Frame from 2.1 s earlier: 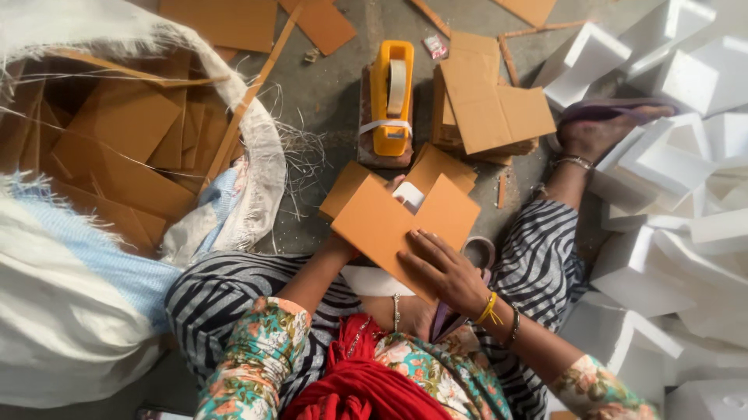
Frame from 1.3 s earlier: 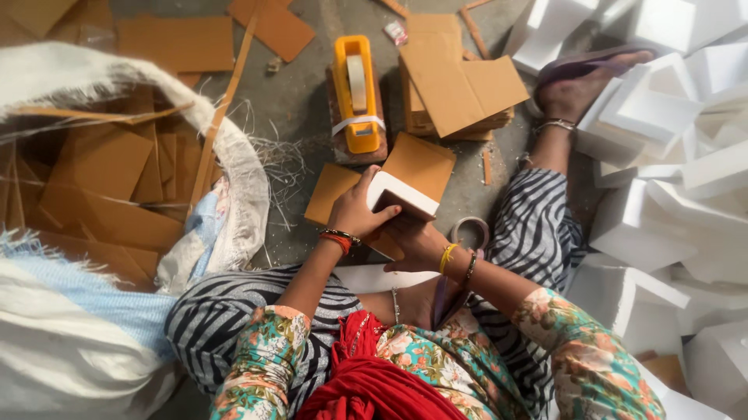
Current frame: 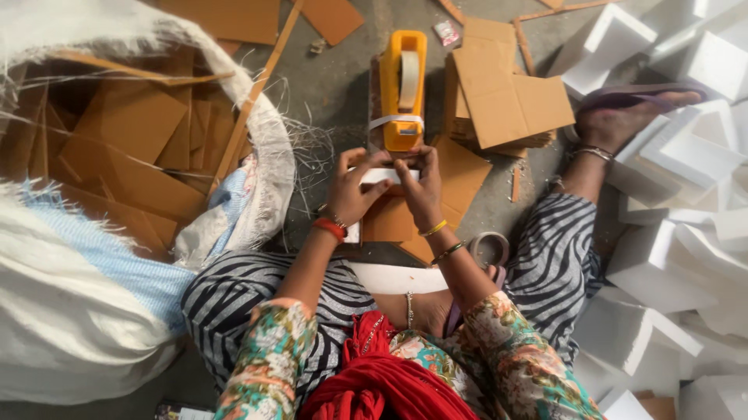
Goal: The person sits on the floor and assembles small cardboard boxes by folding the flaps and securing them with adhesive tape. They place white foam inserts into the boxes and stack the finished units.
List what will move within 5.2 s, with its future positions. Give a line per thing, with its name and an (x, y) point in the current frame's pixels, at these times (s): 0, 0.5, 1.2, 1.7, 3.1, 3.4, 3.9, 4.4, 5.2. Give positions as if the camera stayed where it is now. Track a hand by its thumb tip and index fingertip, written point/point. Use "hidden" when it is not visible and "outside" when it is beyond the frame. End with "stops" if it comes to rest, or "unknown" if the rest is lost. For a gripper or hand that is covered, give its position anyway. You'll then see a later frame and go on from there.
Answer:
white foam corner piece: (386, 176) (390, 174) (395, 181) (418, 227) (402, 187) (407, 185) (427, 213) (385, 157) (400, 175)
small L-shaped cardboard piece: (389, 218) (387, 213) (389, 218) hidden (389, 226) (393, 223) (389, 213) (384, 201) (388, 215)
large L-shaped cardboard piece: hidden hidden hidden (408, 207) hidden hidden hidden (360, 170) hidden
left hand: (390, 188)/(380, 155) (386, 179)/(384, 164) (371, 192)/(390, 169) (397, 222)/(418, 210) (394, 190)/(402, 171) (391, 196)/(401, 173) (402, 205)/(419, 196) (360, 179)/(350, 152) (396, 189)/(397, 164)
right hand: (398, 168)/(408, 159) (408, 125)/(408, 139) (408, 151)/(400, 160) (436, 198)/(426, 188) (412, 199)/(415, 208) (404, 189)/(401, 164) (429, 191)/(419, 189) (422, 184)/(426, 160) (422, 206)/(414, 213)

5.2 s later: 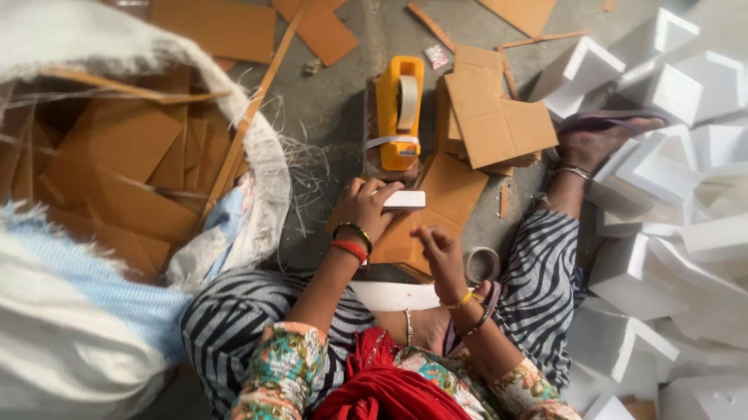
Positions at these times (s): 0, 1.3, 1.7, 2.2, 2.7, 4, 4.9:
white foam corner piece: (404, 199) (469, 275) (382, 220) (384, 212) (391, 224) hidden hidden
small L-shaped cardboard piece: (392, 239) (460, 299) hidden hidden hidden hidden hidden
large L-shaped cardboard piece: hidden (468, 241) (413, 243) (407, 238) (423, 244) hidden hidden
white foam corner piece: (577, 75) (577, 75) (577, 75) (577, 75) (577, 75) (577, 75) (598, 118)
left hand: (400, 213)/(401, 189) (438, 269)/(445, 245) (402, 224)/(392, 198) (393, 209)/(389, 197) (415, 235)/(395, 205) (400, 237)/(392, 214) (395, 236)/(387, 202)
right hand: (424, 230)/(414, 236) (505, 234)/(480, 214) (439, 205)/(440, 192) (416, 205)/(414, 206) (407, 164)/(416, 176) (652, 129)/(653, 109) (564, 155)/(581, 144)

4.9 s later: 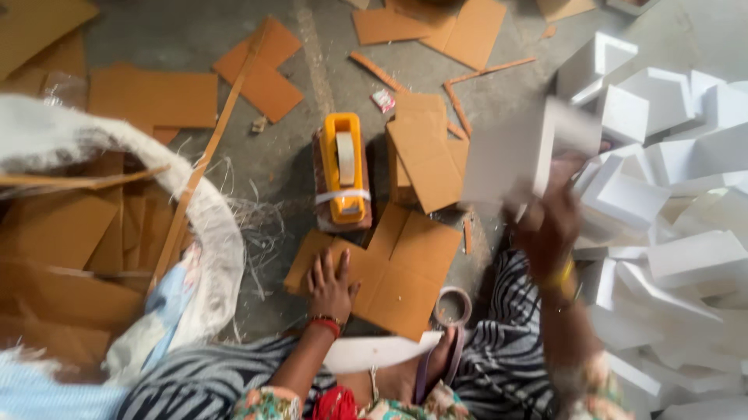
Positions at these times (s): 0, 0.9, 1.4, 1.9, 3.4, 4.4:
white foam corner piece: (532, 157) (426, 284) (364, 284) (380, 277) (360, 307) (361, 281)
small L-shaped cardboard piece: (430, 157) (430, 157) (430, 157) (432, 130) (372, 259) (365, 326)
large L-shaped cardboard piece: (386, 271) (365, 264) (381, 237) stops
left hand: (359, 282)/(346, 249) (328, 248)/(323, 233) (359, 264)/(345, 240) (361, 275)/(361, 233) (352, 282)/(345, 273) (357, 273)/(355, 253)
right hand: (502, 199)/(514, 188) (445, 279)/(450, 253) (375, 271)/(376, 243) (426, 194)/(420, 161) (417, 319)/(437, 270) (382, 357)/(360, 334)

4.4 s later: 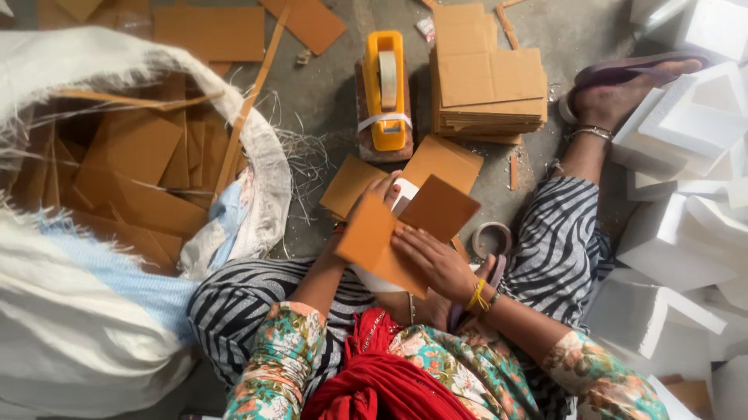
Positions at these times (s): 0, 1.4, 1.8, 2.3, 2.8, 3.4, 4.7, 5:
white foam corner piece: (401, 198) (385, 178) (377, 164) (382, 162) (394, 173) (379, 154) (390, 166) (392, 167)
small L-shaped cardboard piece: (403, 233) (385, 219) (379, 200) (384, 202) (391, 208) (386, 187) (384, 208) (383, 208)
large L-shaped cardboard piece: (427, 169) hidden hidden hidden hidden (345, 170) hidden hidden
left hand: (396, 187)/(396, 170) (382, 191)/(360, 151) (378, 170)/(373, 151) (358, 178)/(374, 150) (365, 180)/(385, 162) (325, 162)/(333, 144) (380, 181)/(389, 157) (379, 178)/(391, 159)
right hand: (418, 259)/(397, 235) (400, 166)/(400, 174) (393, 108)/(399, 121) (408, 178)/(420, 156) (409, 169)/(396, 163) (416, 167)/(419, 142) (393, 165)/(383, 147) (397, 144)/(396, 145)

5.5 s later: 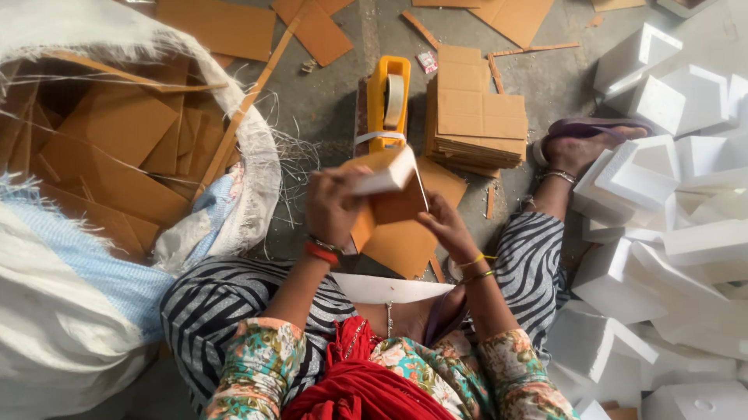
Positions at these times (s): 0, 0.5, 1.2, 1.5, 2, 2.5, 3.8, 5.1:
white foam corner piece: (386, 177) (388, 196) (397, 200) (393, 198) (437, 262) (376, 219) (405, 202) hidden
small L-shaped cardboard piece: (395, 204) (379, 233) (382, 237) (380, 235) hidden hidden hidden hidden
large L-shaped cardboard piece: (376, 160) hidden hidden hidden (437, 229) (406, 244) (417, 251) hidden
left hand: (368, 201)/(370, 179) (387, 206)/(390, 182) (383, 204)/(394, 184) (379, 206)/(393, 185) (416, 255)/(431, 241) (392, 222)/(383, 199) (414, 244)/(411, 210) (377, 223)/(378, 220)
right hand: (429, 208)/(421, 194) (414, 149)/(410, 142) (398, 213)/(412, 203) (398, 157)/(393, 166) (455, 212)/(441, 204) (420, 185)/(422, 182) (445, 162)/(416, 178) (567, 234)/(563, 232)

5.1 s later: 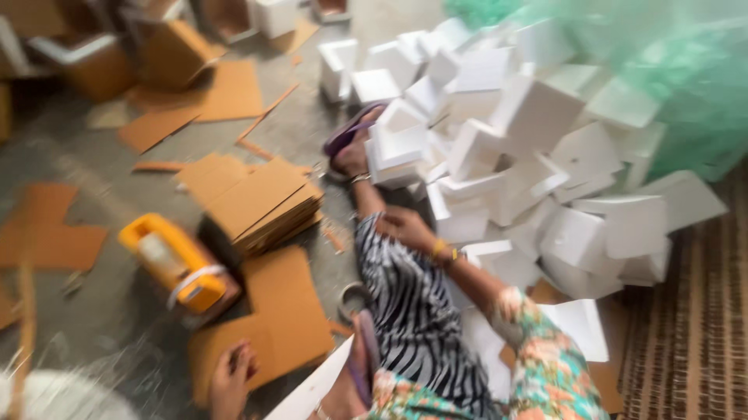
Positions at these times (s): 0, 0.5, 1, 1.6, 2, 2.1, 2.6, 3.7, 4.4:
green plastic bag: (654, 76) (654, 76) (632, 131) (593, 167) (579, 172) (579, 174) (501, 177) (530, 173) (530, 173)
white foam corner piece: hidden hidden hidden hidden hidden hidden hidden (329, 323) (335, 283)
white foam corner piece: (573, 330) (573, 330) (573, 330) (573, 330) (573, 330) (573, 330) (573, 330) (573, 330) (499, 306)
right hand: (379, 223)/(379, 221) (631, 143)/(629, 136) (565, 176)/(575, 187) (492, 248)/(508, 245) (570, 307)/(581, 298) (552, 290)/(559, 280) (482, 263)/(490, 243) (534, 325)/(563, 307) (474, 319)/(501, 297)

